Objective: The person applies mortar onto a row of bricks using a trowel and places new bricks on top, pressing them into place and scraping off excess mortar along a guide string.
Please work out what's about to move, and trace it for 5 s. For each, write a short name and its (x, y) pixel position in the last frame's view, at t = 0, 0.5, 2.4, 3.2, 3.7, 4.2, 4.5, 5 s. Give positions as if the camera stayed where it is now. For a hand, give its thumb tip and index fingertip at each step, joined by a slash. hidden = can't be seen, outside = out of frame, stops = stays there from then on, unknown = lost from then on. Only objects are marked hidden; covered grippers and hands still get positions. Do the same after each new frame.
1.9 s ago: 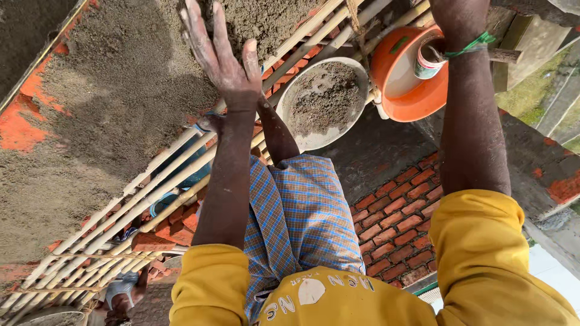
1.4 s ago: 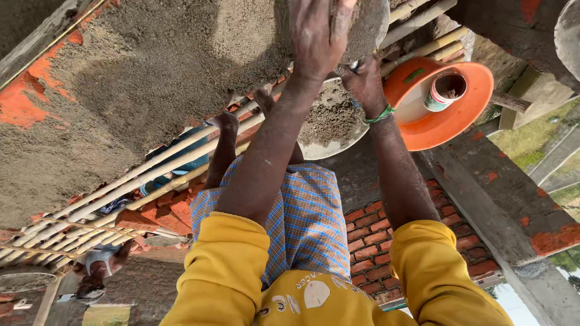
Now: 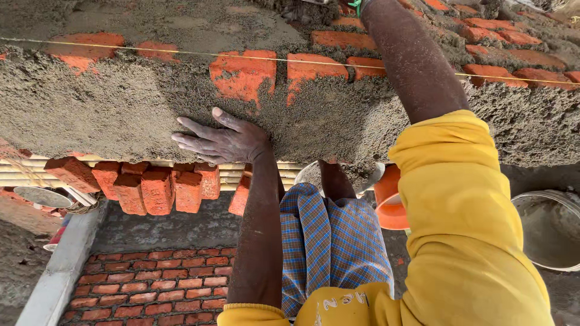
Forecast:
steel trowel with blue handle: (412, 61) (309, 29) hidden (279, 53) (414, 112) (293, 173) (288, 195) (369, 178)
left hand: (213, 110)/(179, 117) (216, 104)/(183, 111) (219, 103)/(184, 113) (214, 103)/(180, 110) (213, 102)/(178, 111) (215, 100)/(179, 108) (214, 99)/(176, 106) (204, 91)/(170, 101)

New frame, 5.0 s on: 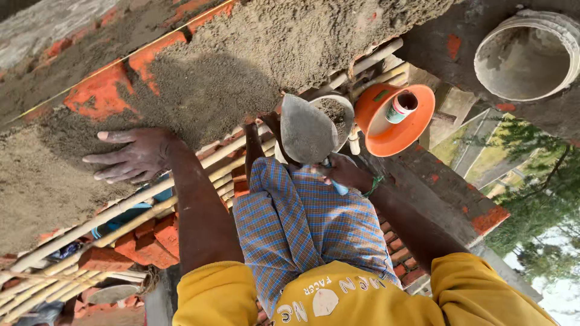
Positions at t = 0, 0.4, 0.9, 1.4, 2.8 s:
steel trowel with blue handle: (308, 134) (470, 45) (442, 25) (424, 46) hidden
left hand: (105, 136)/(88, 159) (146, 135)/(128, 159) (369, 60)/(358, 37) outside (154, 123)/(133, 150)
right hand: (316, 171)/(317, 164) (458, 84)/(472, 88) (449, 71)/(457, 66) (414, 86)/(419, 82) unknown

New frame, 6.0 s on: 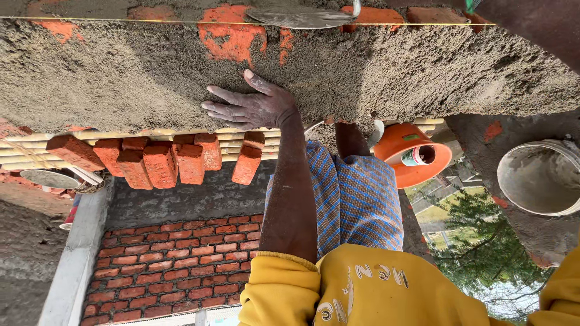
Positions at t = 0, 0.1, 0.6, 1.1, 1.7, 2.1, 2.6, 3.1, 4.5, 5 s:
steel trowel with blue handle: hidden hidden hidden (297, 71) (356, 130) (417, 153) (521, 122) (492, 113) (555, 20) (470, 24)
left hand: (246, 71)/(208, 86) (247, 71)/(210, 87) (246, 75)/(211, 89) (236, 79)/(202, 86) (251, 93)/(228, 78) (392, 57)/(388, 24) (507, 67)/(524, 34) (564, 91)/(555, 80) (357, 92)/(322, 92) (362, 89)/(325, 89)

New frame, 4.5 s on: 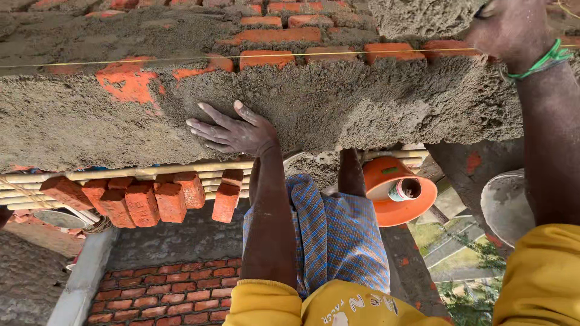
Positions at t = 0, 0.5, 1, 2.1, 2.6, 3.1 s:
steel trowel with blue handle: (430, 20) (347, 28) (271, 35) hidden (315, 47) (356, 77)
left hand: (236, 99)/(200, 100) (237, 95)/(200, 97) (237, 93)/(204, 95) (232, 88)/(198, 88) (233, 94)/(200, 93) (241, 86)/(209, 83)

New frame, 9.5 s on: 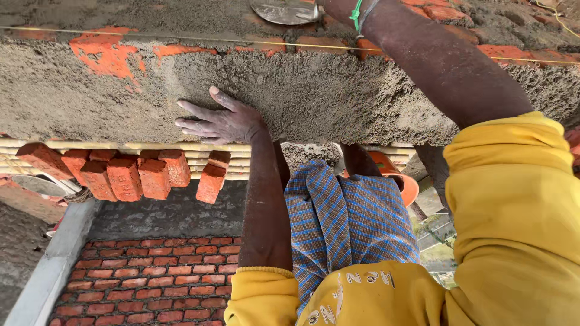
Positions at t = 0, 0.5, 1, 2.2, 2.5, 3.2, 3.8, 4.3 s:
steel trowel with blue handle: hidden (375, 58) (469, 120) (521, 149) (465, 125) (494, 128) outside outside
left hand: (211, 89)/(177, 103) (207, 82)/(174, 90) (223, 61)/(192, 59) (510, 123)/(539, 96) (524, 119)/(548, 90) (330, 79)/(298, 65) (279, 68)/(239, 77) (289, 66)/(247, 76)

